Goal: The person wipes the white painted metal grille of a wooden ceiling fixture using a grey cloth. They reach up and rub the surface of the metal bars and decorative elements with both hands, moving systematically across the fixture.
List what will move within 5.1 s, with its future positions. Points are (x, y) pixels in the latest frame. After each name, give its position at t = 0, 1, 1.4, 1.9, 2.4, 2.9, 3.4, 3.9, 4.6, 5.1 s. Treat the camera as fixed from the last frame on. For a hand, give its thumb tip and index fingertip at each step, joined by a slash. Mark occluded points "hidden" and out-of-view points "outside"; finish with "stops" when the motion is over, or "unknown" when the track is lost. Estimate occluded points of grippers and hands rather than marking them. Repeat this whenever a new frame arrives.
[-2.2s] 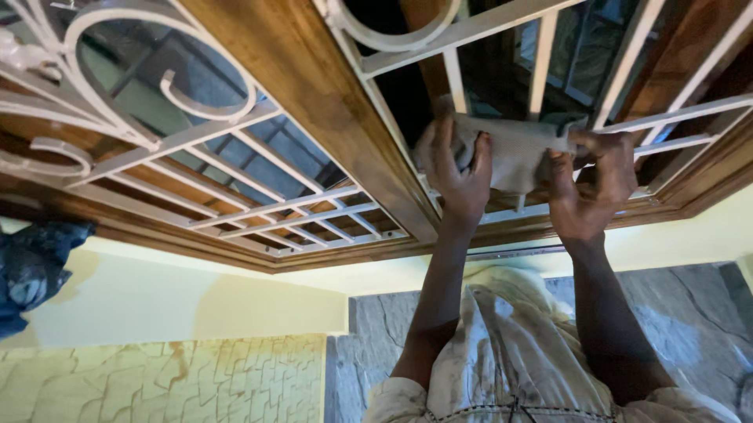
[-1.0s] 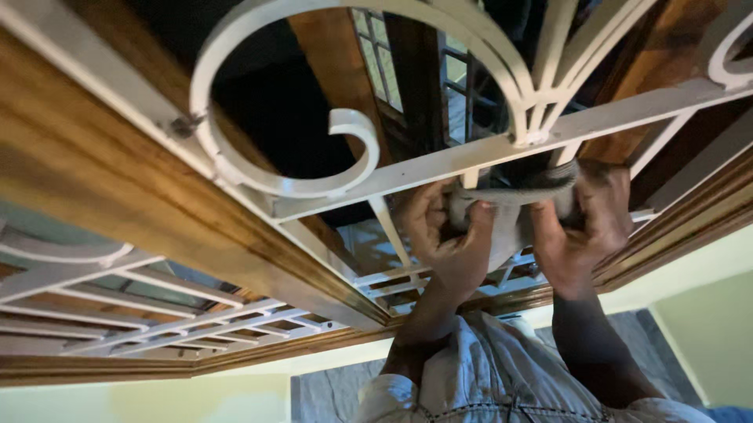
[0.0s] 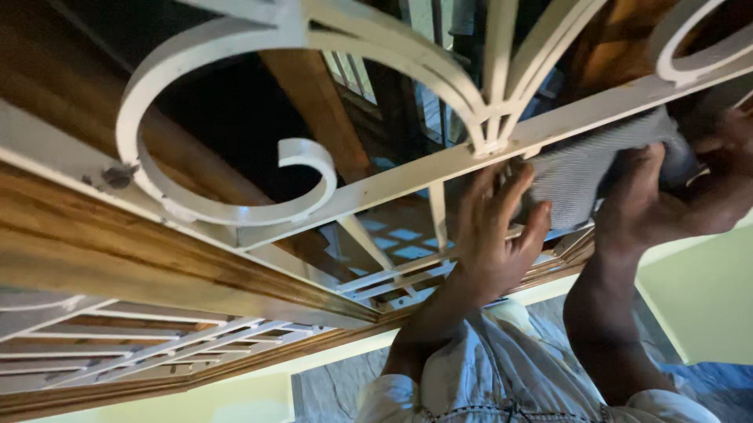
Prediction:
grey cloth: (588, 170) (569, 256) (515, 282) (541, 284) (483, 307) (462, 316) (377, 336) (381, 342) (418, 332) (431, 341)
left hand: (543, 200)/(525, 173) (513, 259)/(514, 254) (492, 314)/(487, 297) (518, 320)/(506, 302) (461, 318)/(451, 311) (437, 333)/(430, 327) (365, 344)/(359, 345) (366, 354)/(359, 358) (427, 377)/(418, 368) (432, 373)/(425, 361)
right hand: (656, 148)/(716, 122) (618, 242)/(628, 243) (535, 262)/(543, 264) (574, 263)/(578, 262) (508, 283)/(520, 281) (497, 284)/(506, 279) (404, 328)/(393, 323) (399, 317)/(394, 316) (431, 323)/(428, 323) (438, 328)/(428, 317)

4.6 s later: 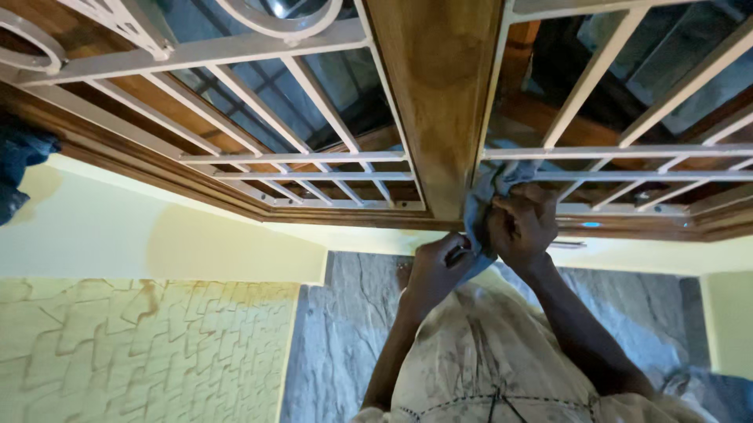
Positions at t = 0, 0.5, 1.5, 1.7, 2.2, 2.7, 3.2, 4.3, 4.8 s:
grey cloth: (485, 209) (494, 222) (493, 213) (518, 214) (545, 213) (512, 236) (517, 203) (494, 244) (522, 211)
left hand: (476, 255)/(469, 245) (481, 254)/(476, 242) (482, 249)/(475, 237) (491, 257)/(487, 244) (525, 242)/(523, 232) (497, 250)/(493, 243) (473, 254)/(473, 245) (481, 266)/(478, 263) (493, 246)/(491, 238)
right hand: (502, 204)/(503, 198) (507, 211)/(506, 192) (509, 191)/(502, 177) (543, 194)/(557, 189) (550, 210)/(555, 203) (517, 221)/(522, 198) (528, 214)/(537, 204) (496, 230)/(497, 215) (537, 201)/(540, 189)

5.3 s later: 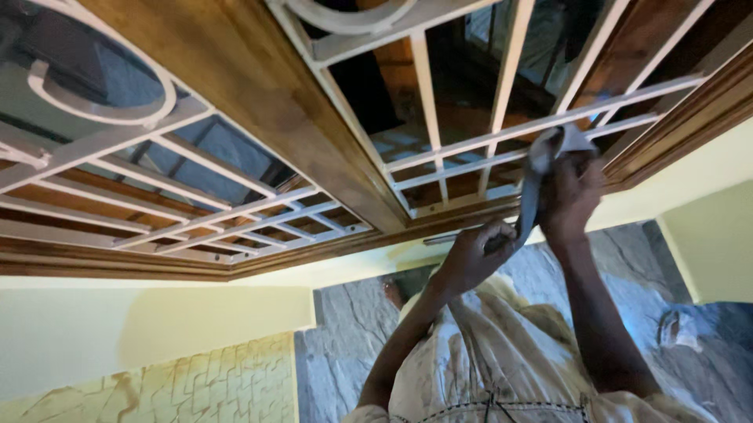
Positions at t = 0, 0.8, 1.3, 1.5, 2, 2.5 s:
grey cloth: (539, 174) (578, 130) (592, 112) (599, 87) (616, 100) (575, 137)
left hand: (514, 243)/(512, 237) (517, 198)/(517, 193) (522, 184)/(518, 185) (529, 183)/(523, 183) (545, 195)/(547, 187) (529, 200)/(529, 193)
right hand: (558, 148)/(563, 140) (591, 127)/(604, 104) (608, 130)/(623, 110) (606, 108)/(635, 60) (604, 135)/(636, 77) (562, 166)/(579, 122)

